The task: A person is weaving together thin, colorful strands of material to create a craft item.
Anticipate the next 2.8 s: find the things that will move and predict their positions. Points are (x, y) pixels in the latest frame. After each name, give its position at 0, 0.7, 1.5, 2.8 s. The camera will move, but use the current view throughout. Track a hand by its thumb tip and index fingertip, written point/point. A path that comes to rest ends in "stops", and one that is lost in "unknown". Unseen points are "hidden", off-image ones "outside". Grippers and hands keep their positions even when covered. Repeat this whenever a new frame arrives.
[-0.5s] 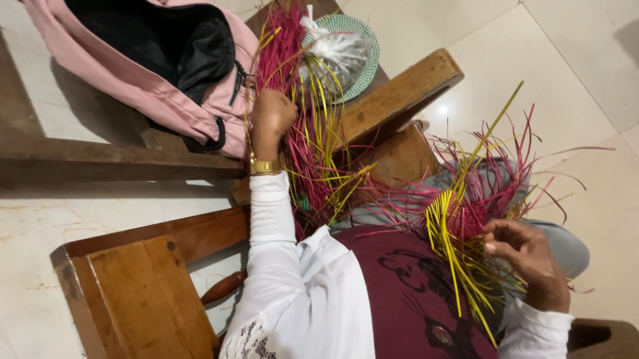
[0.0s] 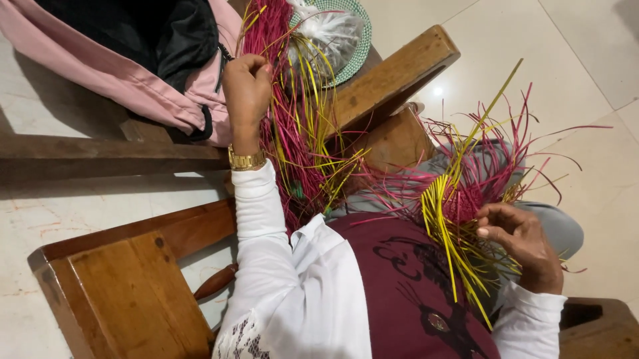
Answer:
thin yellow strand: (268, 110) (246, 84) (252, 54) (232, 75)
left hand: (267, 68)/(272, 74) (226, 68)/(237, 64) (237, 34)/(249, 25) (242, 44)/(250, 40)

